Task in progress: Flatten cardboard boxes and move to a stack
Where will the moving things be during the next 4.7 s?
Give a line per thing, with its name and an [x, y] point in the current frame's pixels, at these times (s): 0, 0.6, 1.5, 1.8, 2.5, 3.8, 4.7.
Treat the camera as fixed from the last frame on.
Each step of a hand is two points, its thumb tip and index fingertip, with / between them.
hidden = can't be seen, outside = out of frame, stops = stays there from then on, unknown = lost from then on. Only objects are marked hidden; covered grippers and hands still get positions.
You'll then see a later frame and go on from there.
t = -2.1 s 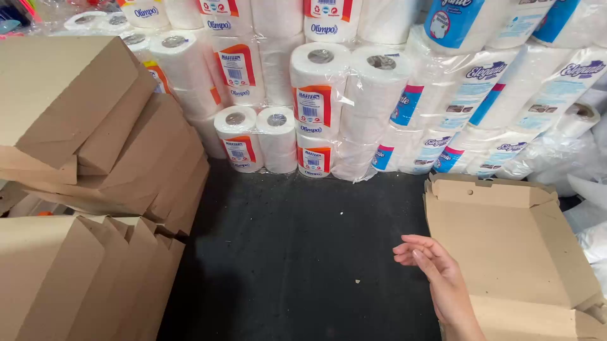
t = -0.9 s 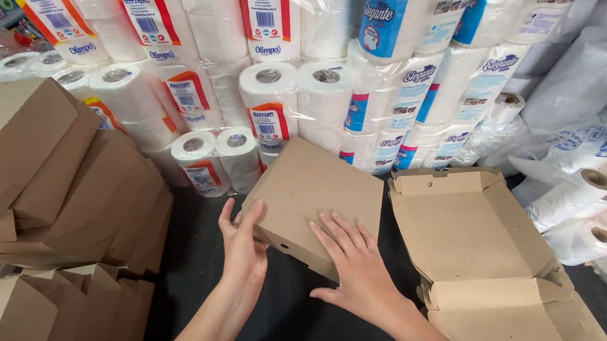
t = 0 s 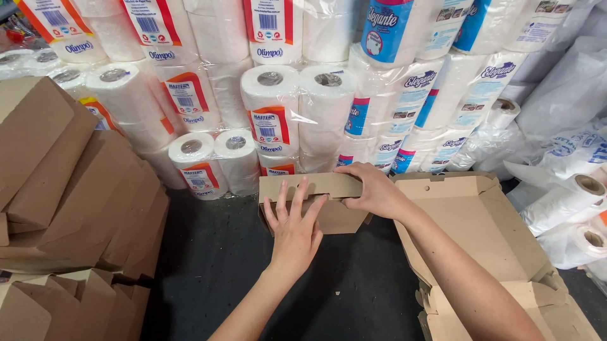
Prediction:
brown cardboard pizza box: [313, 199] [317, 199] [318, 192] [318, 193] [318, 193] [317, 192] [320, 222]
left hand: [317, 223]/[326, 198] [320, 226]/[327, 193] [332, 241]/[334, 212] [332, 243]/[338, 218] [329, 244]/[336, 214] [274, 210]/[278, 218] [294, 277]/[289, 277]
right hand: [344, 205]/[338, 171] [338, 175]/[329, 160] [360, 211]/[361, 208] [359, 213]/[363, 224] [401, 202]/[392, 215] [358, 237]/[379, 213] [373, 199]/[387, 183]

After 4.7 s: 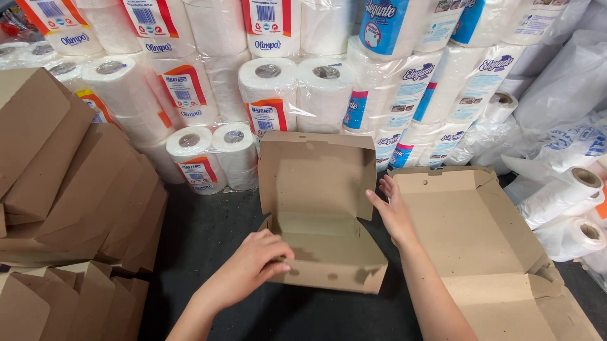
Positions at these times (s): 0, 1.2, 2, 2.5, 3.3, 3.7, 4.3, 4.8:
brown cardboard pizza box: [319, 216] [342, 216] [332, 209] [332, 208] [293, 221] [269, 225] stops
left hand: [292, 269]/[287, 268] [278, 273]/[288, 267] [281, 232]/[275, 235] [281, 230]/[275, 234] [214, 256]/[212, 258] [224, 276]/[229, 277] [306, 278]/[311, 273] [307, 279]/[310, 275]
right hand: [371, 192]/[385, 176] [418, 250]/[418, 232] [331, 256]/[332, 248] [329, 252]/[321, 258] [350, 261]/[356, 242] [316, 272]/[318, 272] [335, 279]/[335, 271] [366, 265]/[367, 263]

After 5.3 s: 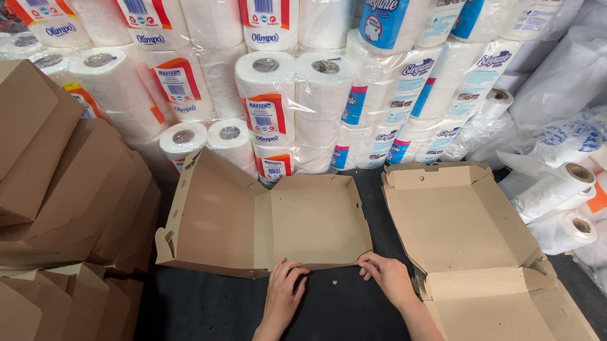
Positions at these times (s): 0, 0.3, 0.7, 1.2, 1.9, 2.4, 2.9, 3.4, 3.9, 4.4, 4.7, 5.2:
brown cardboard pizza box: [266, 225] [263, 222] [264, 221] [266, 221] [282, 239] [314, 233] [322, 226] [268, 202] [256, 230] [253, 233] stops
left hand: [305, 278]/[307, 273] [323, 285]/[338, 271] [330, 283]/[341, 262] [329, 285]/[334, 269] [358, 303]/[363, 284] [290, 192]/[293, 182] [294, 180]/[292, 165] [170, 229]/[187, 205] [190, 288]/[191, 270] [250, 289]/[262, 281] [235, 289]/[258, 281] [247, 286]/[263, 286]
right hand: [363, 264]/[359, 267] [353, 267]/[351, 269] [354, 263]/[349, 265] [373, 259]/[367, 261] [364, 255]/[371, 239] [395, 244]/[396, 232] [404, 242]/[430, 204] [369, 269]/[362, 244] [324, 302]/[319, 281] [326, 284]/[322, 281] [328, 281]/[323, 278] [325, 272]/[321, 272]

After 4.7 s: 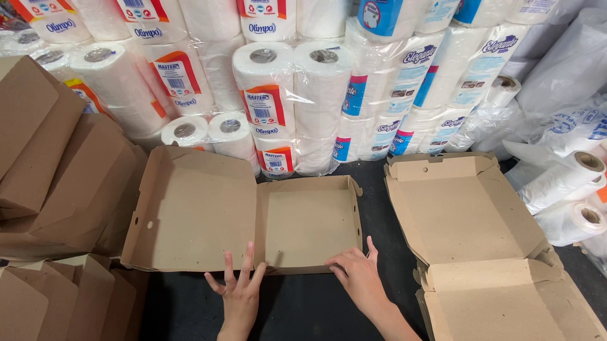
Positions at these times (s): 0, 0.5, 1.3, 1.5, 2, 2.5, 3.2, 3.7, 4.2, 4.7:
brown cardboard pizza box: [256, 223] [255, 223] [322, 221] [337, 220] [339, 220] [338, 220] [339, 222] [334, 225] [305, 240] [300, 238]
left hand: [239, 278]/[261, 270] [250, 274]/[266, 275] [267, 274]/[261, 286] [290, 268]/[285, 280] [270, 275]/[268, 274] [241, 274]/[241, 268] [239, 278]/[250, 275] [197, 283]/[217, 277] [170, 291]/[178, 287] [222, 280]/[217, 265]
right hand: [331, 270]/[326, 267] [327, 261]/[324, 261] [420, 250]/[414, 247] [427, 257]/[424, 250] [311, 291]/[301, 286] [319, 271]/[296, 272] [319, 270]/[296, 272] [311, 273]/[288, 277] [275, 332]/[273, 328] [328, 284]/[333, 250]

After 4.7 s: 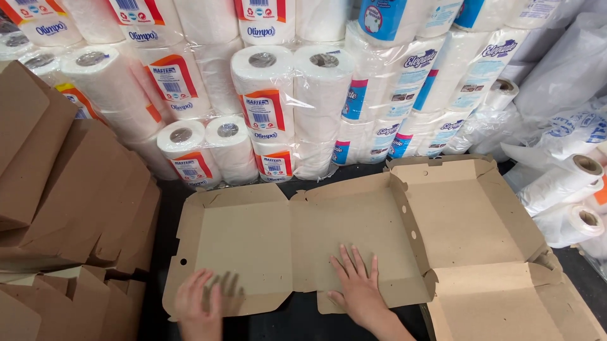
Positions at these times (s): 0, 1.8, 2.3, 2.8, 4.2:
brown cardboard pizza box: [299, 244] [386, 266] [494, 283] [496, 293] [486, 289]
left hand: [220, 288]/[214, 274] [296, 328]/[280, 300] [381, 238]/[372, 213] [435, 229]/[432, 209] [468, 292]/[461, 258]
right hand: [327, 291]/[332, 256] [558, 287]/[548, 277] outside outside [532, 327]/[547, 309]

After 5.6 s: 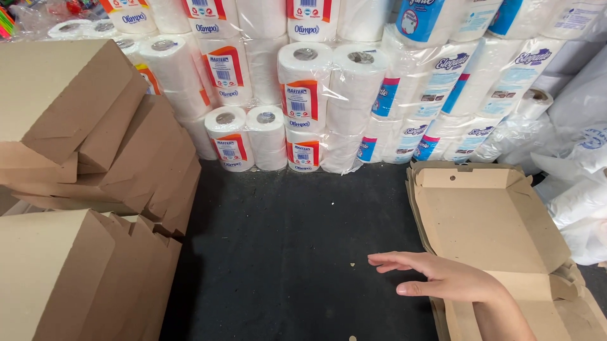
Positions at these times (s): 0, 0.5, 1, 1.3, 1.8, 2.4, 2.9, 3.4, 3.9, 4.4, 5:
brown cardboard pizza box: [49, 275] [184, 250] [284, 231] [337, 208] [335, 177] [336, 169] stops
right hand: [396, 286]/[371, 257] [394, 291]/[369, 262] [338, 329]/[335, 282] [363, 247]/[368, 229] [367, 191]/[377, 161] [373, 177]/[369, 152] [370, 160]/[367, 138] [387, 173]/[383, 160] [379, 191]/[381, 189] [372, 191]/[371, 200] [395, 183]/[389, 190]

